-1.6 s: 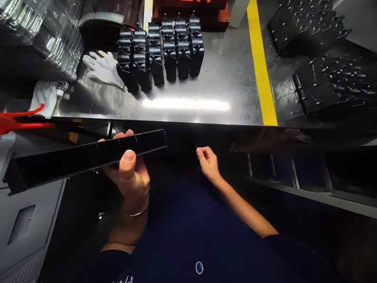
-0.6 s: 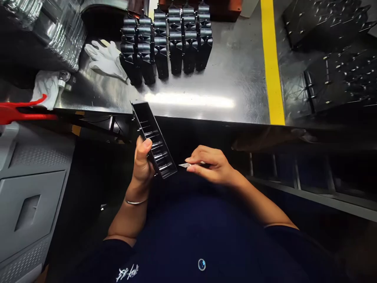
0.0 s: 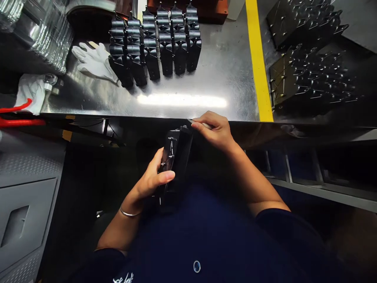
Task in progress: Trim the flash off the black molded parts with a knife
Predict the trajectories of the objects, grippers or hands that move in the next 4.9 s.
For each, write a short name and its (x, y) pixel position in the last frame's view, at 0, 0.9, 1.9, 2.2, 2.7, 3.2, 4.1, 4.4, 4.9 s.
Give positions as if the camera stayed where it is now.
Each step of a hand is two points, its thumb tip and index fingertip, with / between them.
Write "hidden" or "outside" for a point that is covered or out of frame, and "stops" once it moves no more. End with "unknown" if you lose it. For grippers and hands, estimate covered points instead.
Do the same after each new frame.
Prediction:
black molded plastic part: (174, 161) (171, 176) (176, 153) (178, 155) (176, 156) (175, 161) (174, 162) (178, 168) (178, 170)
slim metal trimming knife: (199, 123) (196, 132) (202, 145) (205, 151) (206, 149) (205, 148) (212, 162) (199, 163) (204, 167)
left hand: (172, 169)/(175, 148) (164, 176)/(180, 172) (176, 167)/(163, 147) (176, 169)/(165, 149) (177, 165)/(162, 150) (173, 167)/(164, 150) (171, 171)/(166, 151) (171, 173)/(175, 158) (173, 173)/(180, 162)
right hand: (192, 127)/(192, 127) (194, 136)/(191, 135) (194, 160)/(203, 151) (196, 166)/(209, 155) (193, 160)/(207, 150) (208, 148)/(206, 154) (207, 178)/(212, 167) (192, 183)/(203, 163) (193, 184)/(209, 165)

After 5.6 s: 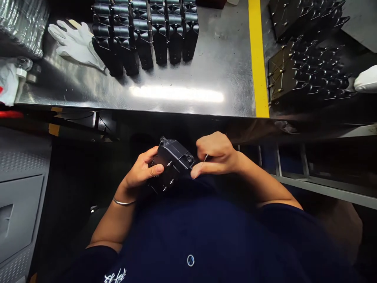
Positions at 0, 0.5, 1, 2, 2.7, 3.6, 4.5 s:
black molded plastic part: (171, 164) (183, 131) (152, 145) (157, 147) (153, 153) (155, 158) (161, 154)
slim metal trimming knife: (206, 158) (228, 134) (214, 136) (189, 141) (184, 144) (188, 177) (190, 160)
left hand: (164, 166)/(170, 150) (152, 145)/(125, 126) (145, 143)/(148, 139) (151, 144)/(154, 141) (147, 146)/(149, 144) (154, 166)/(145, 162) (156, 149)/(160, 149)
right hand: (191, 177)/(207, 162) (208, 129)/(204, 128) (171, 152)/(172, 145) (183, 140)/(184, 141) (184, 147)/(183, 147) (184, 203)/(197, 182) (183, 170)/(199, 163)

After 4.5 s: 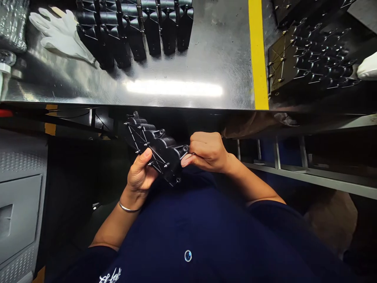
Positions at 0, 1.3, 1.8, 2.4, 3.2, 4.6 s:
black molded plastic part: (158, 149) (163, 152) (175, 127) (140, 142) (145, 144) (155, 146)
slim metal trimming knife: (187, 155) (212, 124) (222, 125) (191, 147) (200, 142) (180, 150)
left hand: (152, 145)/(156, 145) (165, 144)/(189, 148) (150, 148)/(154, 147) (153, 146)/(156, 145) (152, 149)/(154, 151) (156, 143)/(159, 140)
right hand: (179, 165)/(196, 158) (196, 123)/(201, 109) (207, 127)/(209, 114) (170, 161)/(178, 141) (189, 135)/(192, 142) (172, 158)/(188, 151)

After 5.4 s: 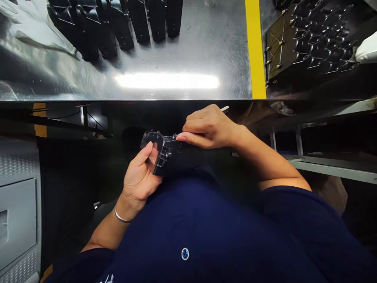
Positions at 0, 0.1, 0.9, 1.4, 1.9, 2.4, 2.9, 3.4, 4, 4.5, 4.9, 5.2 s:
black molded plastic part: (159, 149) (160, 150) (148, 140) (148, 138) (154, 142) (152, 143) (153, 142) (153, 143) (150, 141) (147, 142) (150, 145) (147, 142)
slim metal trimming knife: (203, 122) (203, 122) (175, 123) (172, 128) (175, 136) (182, 139) (182, 139) (183, 140) (187, 126) (177, 136) (194, 112) (177, 131)
left hand: (149, 147)/(152, 141) (150, 148)/(153, 141) (140, 140)/(143, 126) (147, 141)/(149, 127) (146, 141)/(147, 131) (149, 144)/(152, 130) (153, 142)/(153, 140) (155, 141)/(150, 144) (143, 141)/(141, 141) (146, 139)/(143, 144) (151, 144)/(145, 157) (143, 136)/(139, 149)
right hand: (177, 139)/(193, 138) (179, 141)/(196, 140) (182, 121)/(168, 133) (172, 130)/(172, 141) (177, 138)/(174, 142) (179, 142)/(178, 144) (180, 143)/(179, 145) (182, 144)/(179, 147) (189, 130)/(179, 134) (174, 140)/(169, 142) (191, 115)/(183, 121) (180, 136)/(169, 138)

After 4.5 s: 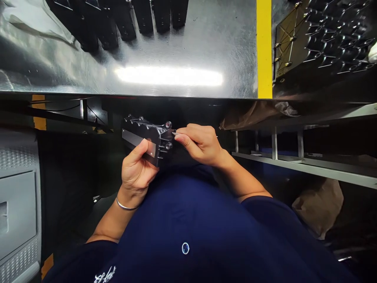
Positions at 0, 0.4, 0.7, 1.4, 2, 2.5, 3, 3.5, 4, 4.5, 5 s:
black molded plastic part: (147, 139) (151, 142) (147, 139) (139, 139) (131, 139) (138, 136) (154, 144) (155, 144) (174, 157) (164, 135) (156, 148)
slim metal trimming knife: (178, 134) (197, 110) (179, 129) (177, 139) (183, 131) (208, 150) (216, 124) (213, 126) (204, 154) (195, 128) (206, 128)
left hand: (147, 136)/(143, 142) (151, 141)/(145, 154) (143, 133)/(139, 146) unknown
right hand: (175, 138)/(171, 140) (194, 113)/(186, 118) (182, 135)/(170, 136) (175, 140)/(185, 147) (183, 135)/(179, 138) (187, 159)/(195, 159) (179, 164)/(189, 145) (180, 161)/(195, 147) (181, 163)/(169, 143) (163, 144)/(168, 120) (178, 143)/(172, 129)

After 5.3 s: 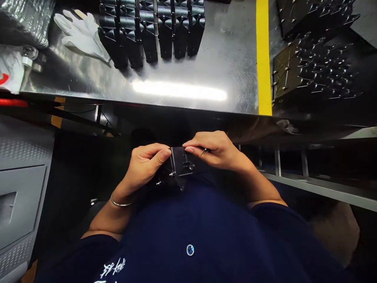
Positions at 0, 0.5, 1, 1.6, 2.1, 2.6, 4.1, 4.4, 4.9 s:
black molded plastic part: (177, 165) (181, 172) (178, 166) (177, 167) (178, 164) (178, 164) (168, 153) (173, 157) (173, 158)
slim metal trimming knife: (205, 150) (197, 135) (186, 151) (189, 161) (190, 157) (194, 162) (198, 157) (187, 134) (189, 134)
left hand: (175, 149)/(174, 154) (179, 153)/(178, 160) (174, 148)/(173, 156) (175, 148)/(171, 160) (174, 145)/(168, 157) (177, 145)/(168, 158) (162, 130)/(162, 145) (169, 132)/(167, 144) (172, 134)/(168, 145)
right hand: (188, 151)/(183, 150) (186, 139)/(184, 139) (185, 151)/(189, 161) (190, 159)/(202, 170) (192, 154)/(190, 162) (195, 164)/(197, 173) (190, 163)/(196, 162) (191, 135)/(189, 140) (191, 136)/(191, 140)

